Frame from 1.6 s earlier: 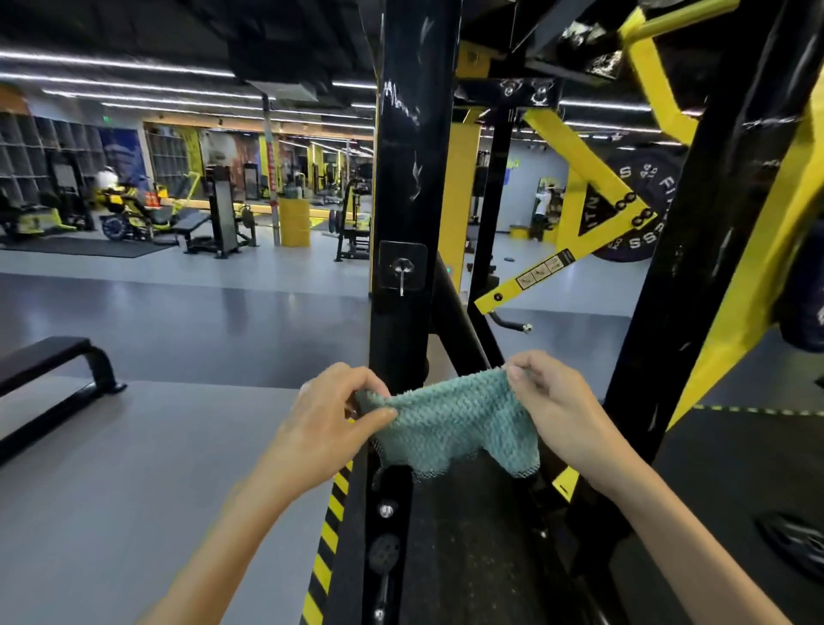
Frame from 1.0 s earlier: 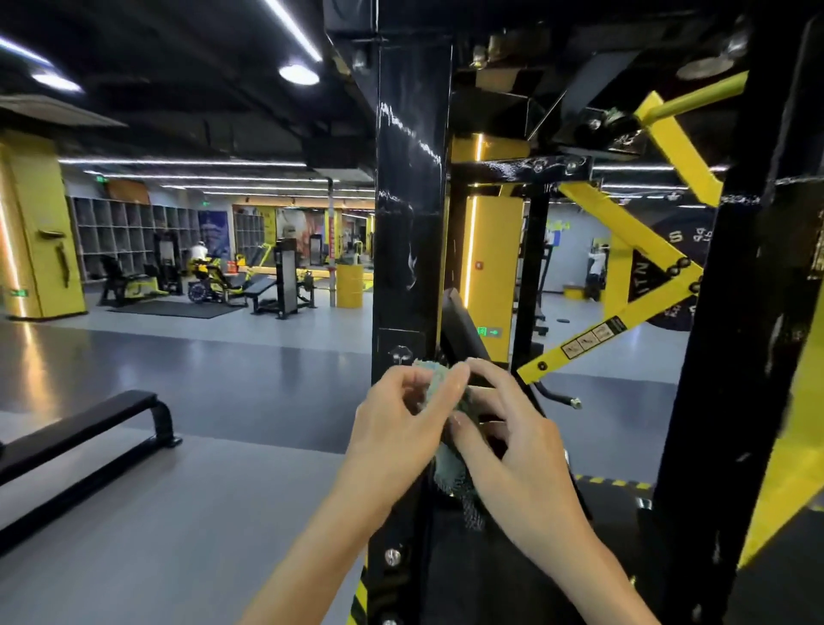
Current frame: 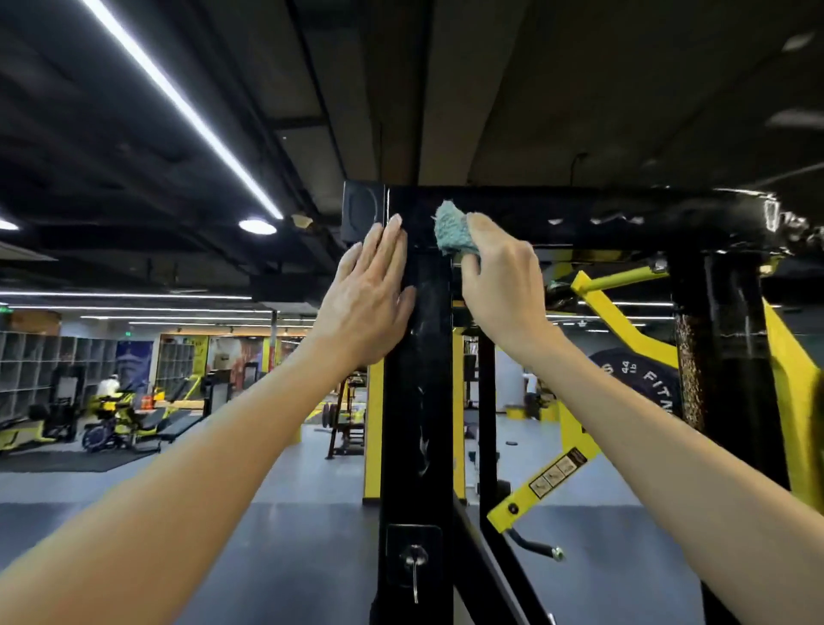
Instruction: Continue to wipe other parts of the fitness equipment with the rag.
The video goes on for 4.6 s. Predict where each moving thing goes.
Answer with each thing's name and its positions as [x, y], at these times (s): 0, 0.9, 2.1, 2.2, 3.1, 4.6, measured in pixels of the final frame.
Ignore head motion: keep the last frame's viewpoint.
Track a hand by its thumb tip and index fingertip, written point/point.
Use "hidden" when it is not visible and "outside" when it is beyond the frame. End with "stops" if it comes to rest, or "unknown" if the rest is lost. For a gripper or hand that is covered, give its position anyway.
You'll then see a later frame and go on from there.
teal knitted rag: [453, 231] [434, 214] [542, 211] [526, 212] [481, 212] [680, 210]
left hand: [412, 281]/[396, 225] [399, 250]/[388, 202] [433, 251]/[415, 200] [431, 254]/[415, 203] [442, 255]/[415, 202] [488, 269]/[481, 209]
right hand: [479, 255]/[475, 220] [421, 242]/[424, 205] [537, 241]/[541, 193] [510, 242]/[518, 193] [472, 246]/[467, 188] [680, 253]/[682, 190]

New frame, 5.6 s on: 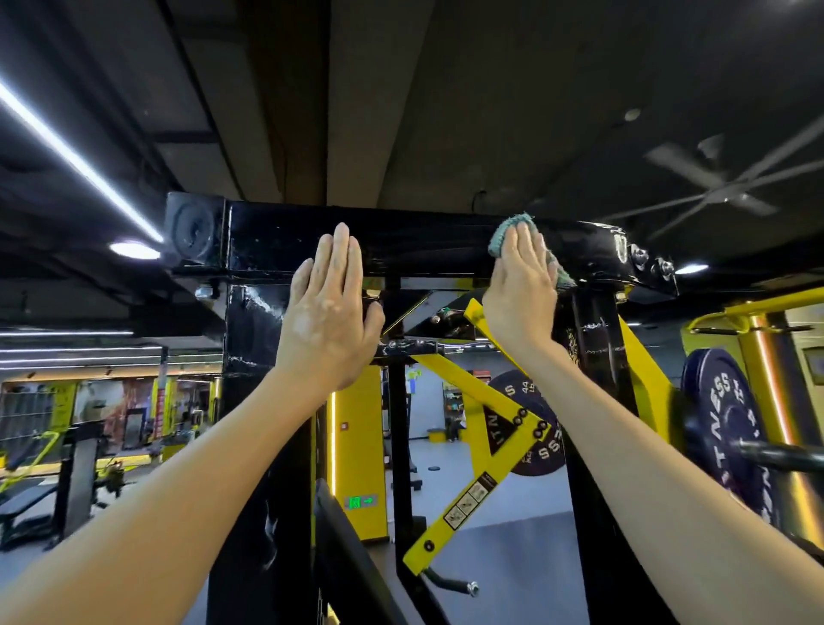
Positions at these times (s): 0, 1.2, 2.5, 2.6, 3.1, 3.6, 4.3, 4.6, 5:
teal knitted rag: [521, 241] [584, 237] [598, 308] [591, 292] [605, 383] [605, 365] [598, 338] [619, 452] [602, 350]
left hand: [373, 293]/[345, 228] [531, 284]/[496, 229] [552, 298]/[532, 244] [560, 302]/[544, 250] [565, 308]/[551, 257] [569, 313]/[550, 260] [574, 318]/[555, 265] [581, 336]/[572, 282] [582, 366]/[584, 316]
right hand: [503, 265]/[518, 221] [580, 268]/[582, 218] [605, 333]/[580, 298] [596, 314]/[574, 280] [616, 408]/[595, 371] [609, 398]/[596, 354] [603, 367]/[586, 328] [634, 479]/[609, 438] [609, 381]/[594, 341]

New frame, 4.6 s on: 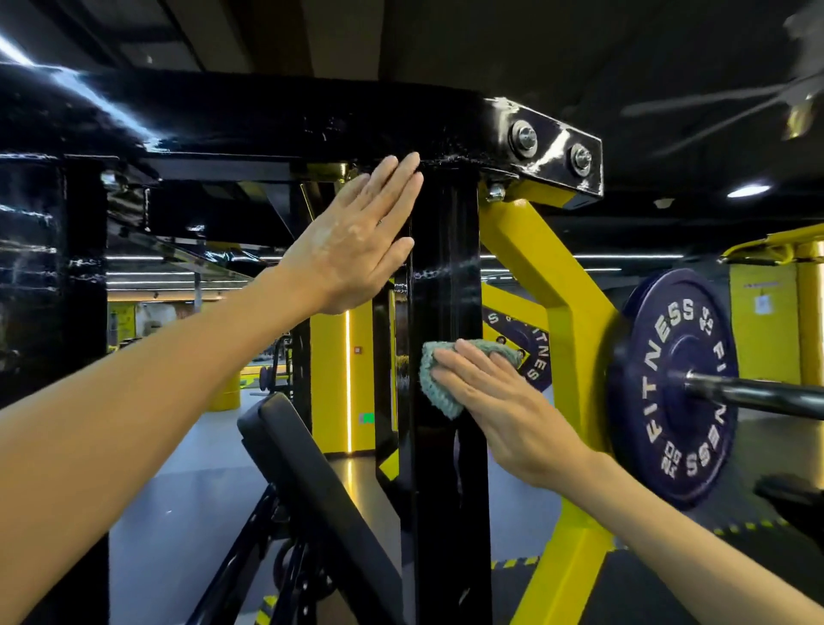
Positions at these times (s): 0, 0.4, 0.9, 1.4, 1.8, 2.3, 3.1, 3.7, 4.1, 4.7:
teal knitted rag: [453, 371] [450, 256] [461, 417] [453, 486] [448, 378] [446, 519] [450, 600] outside [447, 573] outside
left hand: [410, 235]/[413, 169] [407, 272]/[423, 212] [412, 315]/[433, 255] [426, 337]/[441, 279] [424, 337]/[439, 280] [423, 342]/[438, 282] [427, 365]/[440, 303] [430, 388]/[442, 326] [437, 446]/[448, 381] [441, 506]/[453, 441]
right hand: [472, 400]/[438, 355] [454, 292]/[442, 245] [491, 440]/[440, 401] [460, 526]/[430, 478] [472, 407]/[431, 370] [477, 547]/[422, 523] outside/[429, 613] outside [484, 616]/[425, 571] outside

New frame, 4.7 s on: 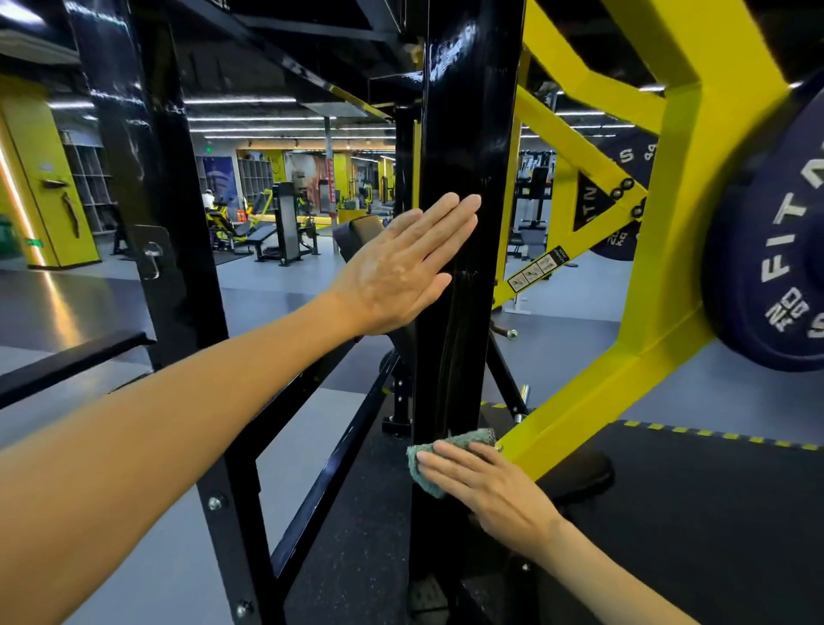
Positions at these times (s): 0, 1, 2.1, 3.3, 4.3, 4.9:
teal knitted rag: [442, 459] [438, 435] [434, 528] [466, 360] [427, 272] [295, 267]
left hand: [447, 267]/[469, 208] [454, 345]/[472, 294] [446, 386]/[467, 341] [435, 362]/[462, 316] [405, 264]/[409, 245] [275, 270]/[271, 237]
right hand: [475, 504]/[424, 457] [465, 464]/[422, 429] [464, 565]/[419, 524] [473, 397]/[433, 361] [443, 271]/[437, 226] [302, 246]/[291, 244]

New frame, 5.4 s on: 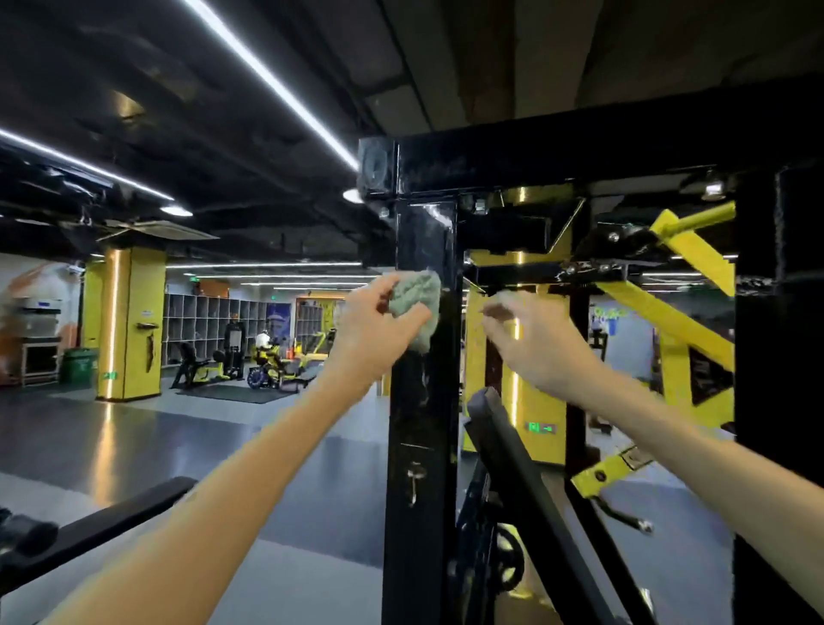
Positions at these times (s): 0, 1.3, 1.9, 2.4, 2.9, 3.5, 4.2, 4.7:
teal knitted rag: [416, 304] [429, 249] [422, 300] [416, 370] [413, 431] [420, 442] [418, 447] [385, 394]
left hand: [423, 307]/[424, 284] [413, 271]/[430, 247] [407, 319]/[426, 301] [399, 390]/[419, 374] [396, 444]/[415, 433] [400, 458]/[421, 451] [393, 457]/[417, 448] [369, 372]/[381, 370]
right hand: [485, 320]/[476, 314] [428, 211]/[421, 176] [409, 259]/[397, 227] [402, 289]/[398, 248] [399, 300]/[396, 258] [401, 300]/[396, 261] [398, 312]/[396, 272] [394, 352]/[388, 344]

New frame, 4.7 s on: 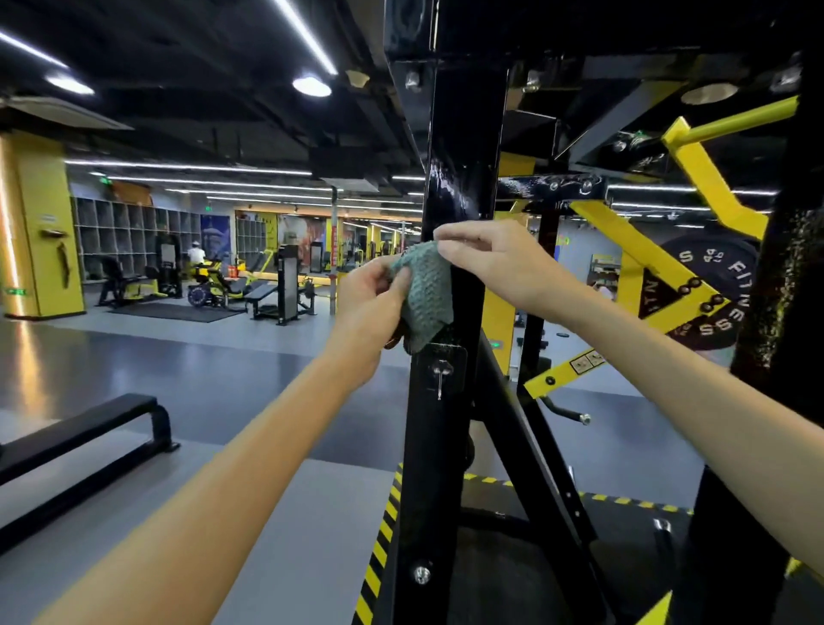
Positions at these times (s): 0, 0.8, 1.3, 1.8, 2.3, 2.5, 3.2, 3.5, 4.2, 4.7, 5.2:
teal knitted rag: [424, 291] [433, 339] [410, 310] [384, 315] [395, 245] [408, 176] [434, 135] [399, 116] [393, 53] [387, 11] [390, 44]
left hand: [404, 268]/[420, 266] [385, 307]/[400, 296] [354, 319]/[374, 287] [341, 337]/[363, 307] [402, 276]/[417, 242] [418, 238]/[433, 191] [419, 175]/[419, 123] [405, 158]/[399, 106] [429, 134]/[405, 85] [406, 143]/[398, 100] [416, 154]/[414, 120]
right hand: [440, 244]/[427, 237] [427, 342]/[427, 318] [404, 308]/[404, 301] [394, 324]/[386, 309] [396, 245]/[398, 228] [406, 180]/[407, 161] [433, 166]/[432, 131] [398, 133]/[391, 108] [399, 93]/[406, 52] [400, 51]/[397, 12] [399, 74]/[395, 32]

